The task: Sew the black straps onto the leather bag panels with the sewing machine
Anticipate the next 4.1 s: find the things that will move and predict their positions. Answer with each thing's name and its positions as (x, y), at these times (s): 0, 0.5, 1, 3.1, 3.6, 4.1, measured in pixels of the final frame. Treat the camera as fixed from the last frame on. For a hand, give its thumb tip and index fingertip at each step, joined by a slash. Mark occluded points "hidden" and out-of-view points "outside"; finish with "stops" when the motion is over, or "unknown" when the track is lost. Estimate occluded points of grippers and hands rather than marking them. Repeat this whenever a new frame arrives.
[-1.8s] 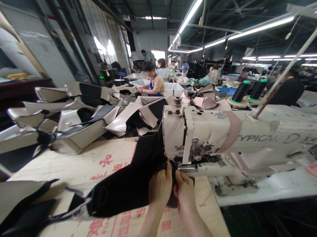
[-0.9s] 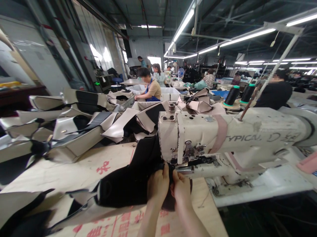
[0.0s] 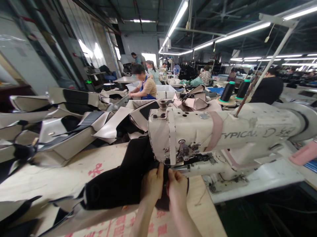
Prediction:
black and beige leather bag piece: (119, 184) (121, 184) (121, 184) (53, 235) outside outside
left hand: (162, 165)/(164, 179) (161, 163)/(163, 176) (160, 164)/(163, 174) (116, 220)/(126, 204) (127, 219)/(136, 204) (86, 235)/(102, 210)

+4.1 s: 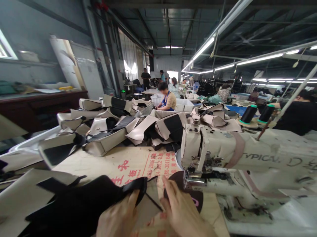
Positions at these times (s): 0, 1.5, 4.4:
black and beige leather bag piece: (94, 207) (112, 202) hidden
pink thread snips: (196, 203) (182, 202) (197, 192)
left hand: (129, 206)/(138, 192) (143, 202)/(153, 192) unknown
right hand: (168, 198)/(165, 182) (186, 193)/(184, 195) (208, 204)/(202, 199)

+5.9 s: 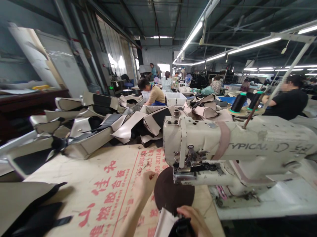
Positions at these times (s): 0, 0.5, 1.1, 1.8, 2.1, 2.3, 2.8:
black and beige leather bag piece: outside outside outside (179, 236) outside outside outside
left hand: (159, 174)/(158, 178) outside/(168, 224) (170, 219)/(179, 202) outside/(176, 230) (182, 213)/(175, 233) (181, 214)/(166, 229) (180, 220)/outside

